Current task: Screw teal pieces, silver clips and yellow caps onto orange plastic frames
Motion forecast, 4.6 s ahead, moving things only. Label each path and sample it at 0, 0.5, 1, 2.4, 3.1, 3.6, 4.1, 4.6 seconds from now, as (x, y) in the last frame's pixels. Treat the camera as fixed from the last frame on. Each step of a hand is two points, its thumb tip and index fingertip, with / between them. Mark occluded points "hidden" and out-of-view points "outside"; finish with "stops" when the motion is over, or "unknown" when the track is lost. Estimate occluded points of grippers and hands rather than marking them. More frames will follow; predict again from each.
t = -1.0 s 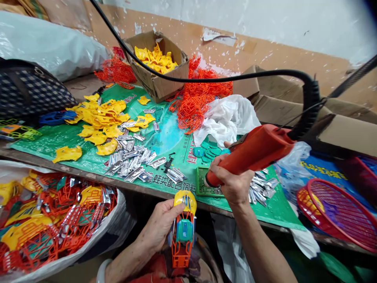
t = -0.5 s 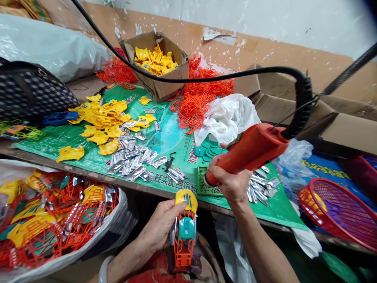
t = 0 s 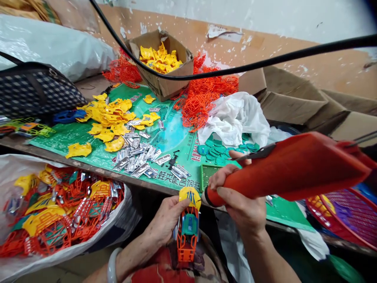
red electric screwdriver: (283, 171) (282, 184) (279, 187) (263, 153) (262, 151) (265, 160) (241, 160) (232, 169)
right hand: (219, 185)/(229, 170) (216, 192)/(229, 171) (212, 192)/(219, 179) (221, 162)/(227, 162) (222, 161)/(228, 162) (206, 181)/(214, 169) (195, 181)/(198, 179) (186, 185)/(190, 179)

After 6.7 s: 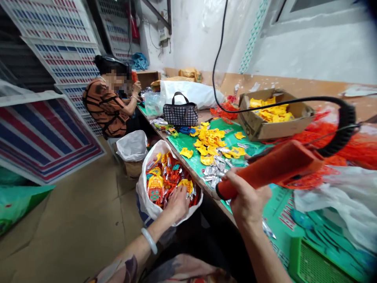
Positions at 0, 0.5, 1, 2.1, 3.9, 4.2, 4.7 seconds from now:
red electric screwdriver: (268, 169) outside hidden outside outside stops
assembled orange frame with yellow cap: (186, 189) (180, 178) hidden hidden hidden hidden hidden
orange plastic lattice frame: hidden hidden hidden (293, 181) (310, 264) (318, 271) (324, 275)
left hand: (188, 196)/(190, 193) (185, 182)/(180, 182) unknown
right hand: (229, 170)/(233, 172) (356, 220)/(357, 223) outside outside unknown

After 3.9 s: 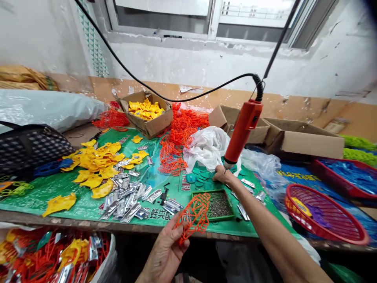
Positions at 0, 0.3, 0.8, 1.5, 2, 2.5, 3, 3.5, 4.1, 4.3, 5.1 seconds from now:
orange plastic lattice frame: (194, 216) (195, 219) (198, 217) (185, 225) (181, 224) (184, 226) (179, 223) (182, 223) (187, 230) (185, 229) (182, 228)
teal plastic piece: hidden hidden (236, 189) hidden hidden (194, 226) (190, 225) (192, 227) (199, 229) (193, 229) (189, 232)
left hand: (184, 228)/(180, 212) (188, 238)/(184, 215) (195, 238)/(187, 210) (195, 232)/(184, 212) (193, 230)/(188, 220) (191, 226)/(187, 216) (188, 227)/(190, 221) (187, 225)/(193, 234) (184, 221)/(188, 218) (185, 222)/(190, 218) (184, 223)/(189, 221)

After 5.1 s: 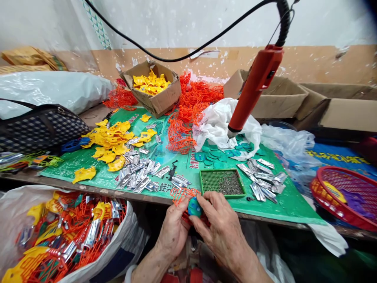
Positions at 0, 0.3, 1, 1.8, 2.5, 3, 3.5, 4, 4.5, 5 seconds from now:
red electric screwdriver: (254, 90) (254, 90) (254, 90) (254, 90) (255, 95) (240, 122) (246, 144) (245, 147) (246, 149) (267, 153)
orange plastic lattice frame: (188, 203) (186, 202) (186, 202) (187, 206) (192, 226) (193, 222) (196, 219) (199, 220) (197, 218) (198, 216)
teal plastic piece: (195, 207) (194, 207) (192, 208) (192, 211) (193, 220) (194, 217) (198, 214) (200, 215) (198, 213) (200, 211)
left hand: (190, 199)/(195, 197) (187, 199)/(193, 197) (187, 201)/(194, 201) (197, 213)/(198, 204) (197, 221)/(201, 213) (198, 217)/(200, 211) (202, 215)/(204, 210) (203, 216)/(205, 211) (201, 211)/(202, 209) (204, 212)/(203, 209)
right hand: (195, 213)/(194, 199) (195, 212)/(193, 199) (193, 213)/(192, 202) (194, 223)/(192, 204) (235, 111)/(250, 91) (219, 145)/(218, 122) (217, 158)/(223, 156) (218, 159)/(223, 160) (218, 162)/(225, 161) (234, 168)/(242, 145)

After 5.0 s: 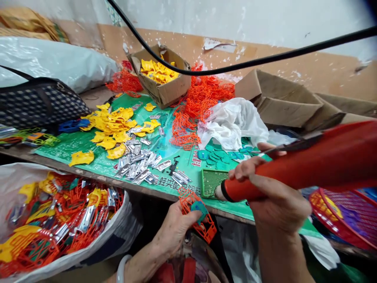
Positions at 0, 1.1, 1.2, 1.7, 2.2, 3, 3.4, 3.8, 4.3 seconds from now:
red electric screwdriver: (300, 165) (289, 192) (294, 191) (361, 192) (282, 167) (273, 167) (311, 170) (337, 202) (328, 199)
left hand: (204, 212)/(202, 209) (203, 216)/(202, 211) (204, 216)/(203, 212) (201, 214)/(202, 207) (201, 217)/(202, 206) (200, 213)/(201, 202) stops
right hand: (249, 175)/(262, 150) (233, 200)/(242, 173) (232, 201)/(241, 175) (248, 186)/(267, 163) (238, 168)/(244, 170) (232, 171)/(239, 171) (249, 173)/(262, 158) (255, 205)/(275, 182) (247, 200)/(264, 177)

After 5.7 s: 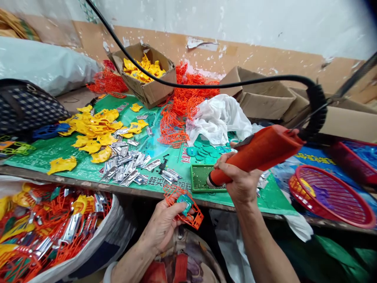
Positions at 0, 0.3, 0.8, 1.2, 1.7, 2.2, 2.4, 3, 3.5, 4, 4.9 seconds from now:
red electric screwdriver: (256, 154) (254, 156) (253, 155) (250, 153) (280, 167) (275, 174) (273, 173) (262, 180) (270, 135) (268, 84) (268, 84)
silver clip: hidden hidden hidden hidden hidden hidden hidden hidden hidden (245, 160) (233, 184)
left hand: (189, 203)/(189, 197) (190, 203)/(189, 197) (190, 203)/(189, 196) (189, 201)/(189, 194) (187, 200)/(189, 197) (187, 200)/(190, 197) (187, 200)/(189, 198) (188, 201)/(190, 199) (189, 207)/(191, 200) (189, 202)/(187, 193) (189, 198)/(187, 187)
right hand: (220, 163)/(229, 160) (219, 164)/(225, 164) (219, 163)/(224, 165) (216, 163)/(223, 164) (227, 187)/(239, 159) (219, 194)/(231, 174) (217, 194)/(229, 170) (206, 201)/(215, 174) (234, 147)/(240, 147) (247, 164)/(246, 161) (234, 183)/(230, 173)

